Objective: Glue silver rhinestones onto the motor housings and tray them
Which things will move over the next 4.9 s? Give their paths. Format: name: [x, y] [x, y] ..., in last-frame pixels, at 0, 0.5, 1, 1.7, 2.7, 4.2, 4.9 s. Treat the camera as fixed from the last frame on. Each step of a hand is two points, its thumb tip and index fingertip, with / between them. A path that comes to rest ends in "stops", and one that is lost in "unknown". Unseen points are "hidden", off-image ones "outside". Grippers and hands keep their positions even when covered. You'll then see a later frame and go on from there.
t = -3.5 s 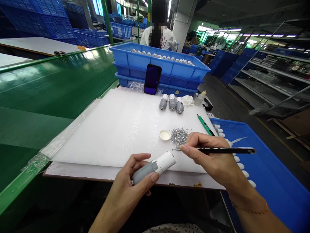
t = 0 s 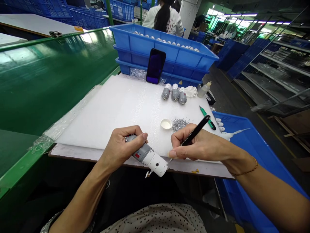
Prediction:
grey and white motor housing: [146, 155] [156, 164] [161, 166] [160, 161] [156, 157] [152, 155] [155, 173]
black tweezers: [190, 138] [226, 150] [220, 162] [214, 154] [212, 152] [205, 158] [216, 173]
left hand: [148, 134]/[144, 145] [157, 159]/[163, 158] [168, 153]/[172, 160] [169, 155]/[168, 164] [164, 153]/[157, 156] [161, 153]/[150, 154] [161, 147]/[168, 165]
right hand: [165, 156]/[183, 159] [191, 140]/[197, 152] [187, 148]/[190, 161] [184, 144]/[191, 159] [179, 143]/[190, 159] [173, 147]/[182, 162] [180, 158]/[184, 164]

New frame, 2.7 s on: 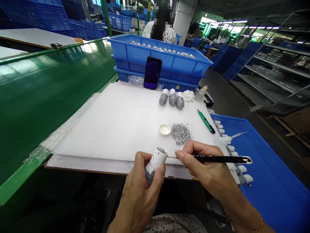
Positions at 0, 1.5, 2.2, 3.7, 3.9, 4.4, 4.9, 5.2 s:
grey and white motor housing: [155, 166] [150, 164] [153, 184] [152, 174] [153, 171] [153, 161] [154, 167] [154, 168]
black tweezers: [210, 159] [204, 167] [215, 183] [200, 149] [198, 147] [204, 165] [208, 190] [205, 189]
left hand: [162, 161]/[156, 164] [159, 161]/[149, 163] [159, 156]/[167, 174] [164, 156]/[164, 162] [159, 150]/[164, 159] [168, 149]/[163, 152] [165, 153]/[164, 155] [163, 155]/[162, 154]
right hand: [177, 151]/[189, 167] [170, 156]/[181, 171] [178, 167]/[182, 173] [182, 142]/[187, 149] [180, 141]/[184, 148] [180, 151]/[183, 157] [176, 165]/[173, 170] [174, 166]/[171, 169]

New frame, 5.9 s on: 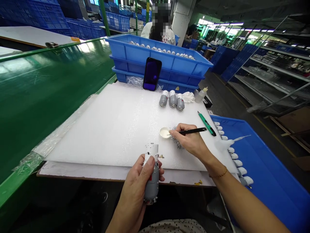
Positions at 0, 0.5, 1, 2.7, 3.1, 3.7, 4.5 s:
grey and white motor housing: [152, 173] [152, 175] [155, 177] [151, 169] [150, 167] [149, 164] [160, 175]
black tweezers: [187, 132] [190, 131] [209, 168] [198, 168] [201, 178] [202, 179] [213, 159]
left hand: [154, 155]/[160, 161] [150, 156]/[160, 158] [160, 158]/[160, 161] [162, 161]/[153, 163] unknown
right hand: [169, 131]/[176, 138] [168, 130]/[175, 137] [179, 156]/[184, 170] [175, 158]/[180, 174] [174, 159]/[179, 178] [175, 159]/[179, 176] [194, 147]/[198, 157]

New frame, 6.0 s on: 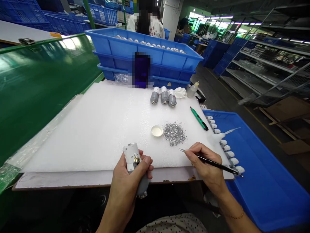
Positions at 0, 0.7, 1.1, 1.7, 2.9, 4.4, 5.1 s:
grey and white motor housing: [136, 170] [144, 174] [149, 170] [149, 178] [147, 179] [136, 169] [137, 168]
black tweezers: [211, 162] [196, 156] [206, 174] [210, 197] [195, 172] [190, 163] [188, 169]
left hand: [153, 153]/[143, 154] [160, 159]/[150, 159] [165, 157]/[156, 156] [160, 160]/[158, 158] [155, 159]/[152, 157] [148, 159]/[145, 160] [146, 159]/[142, 158]
right hand: [186, 152]/[190, 159] [178, 148]/[182, 154] [179, 158]/[182, 164] [175, 176]/[173, 180] [167, 165]/[170, 174] [159, 153]/[166, 169] [156, 155]/[162, 169]

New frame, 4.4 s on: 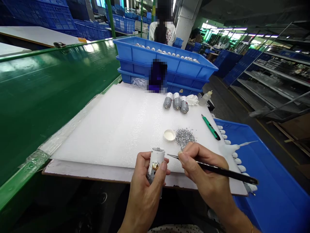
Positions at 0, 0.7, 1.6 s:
grey and white motor housing: [155, 168] [155, 168] [151, 163]
black tweezers: [212, 168] [209, 174] [203, 179]
left hand: [167, 160]/[163, 161] [165, 160]/[159, 159] [159, 159]/[150, 159]
right hand: [181, 156]/[186, 171] [177, 157]/[182, 171] [173, 159]/[179, 177]

